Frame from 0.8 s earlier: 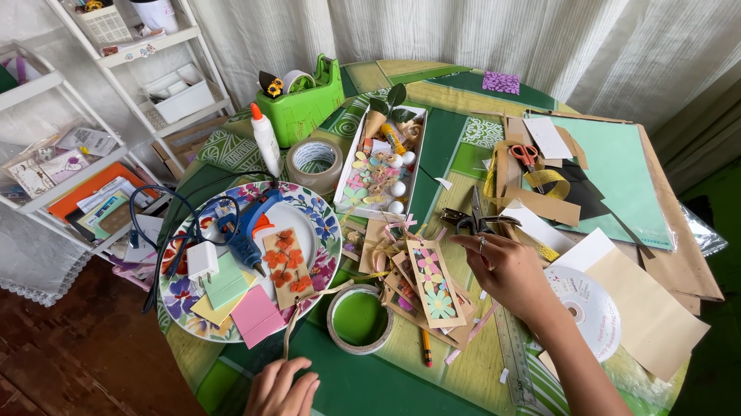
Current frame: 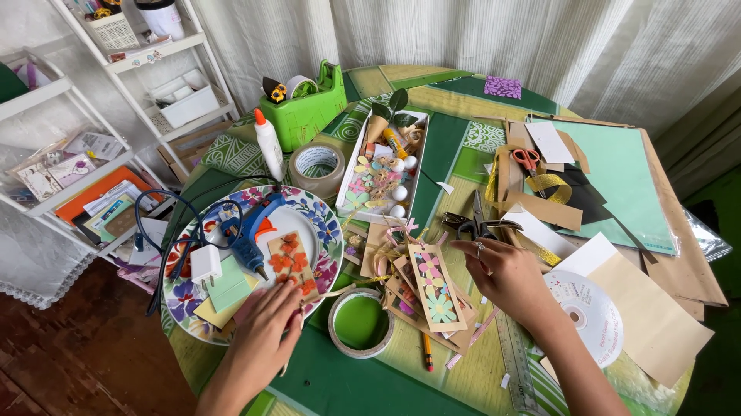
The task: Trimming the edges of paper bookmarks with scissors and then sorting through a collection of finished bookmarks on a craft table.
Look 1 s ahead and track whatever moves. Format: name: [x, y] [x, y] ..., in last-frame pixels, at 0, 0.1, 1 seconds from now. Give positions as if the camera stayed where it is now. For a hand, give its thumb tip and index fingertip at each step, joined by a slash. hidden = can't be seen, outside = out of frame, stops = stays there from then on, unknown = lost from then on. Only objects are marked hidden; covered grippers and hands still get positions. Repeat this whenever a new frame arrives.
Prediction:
brown paper bookmark with orange flowers: [293, 269] [298, 272] [457, 296]
left hand: [301, 317]/[302, 286] [316, 336]/[310, 297] [411, 280]/[418, 274]
right hand: [470, 254]/[453, 245] [472, 254]/[453, 245] [442, 289]/[435, 309]

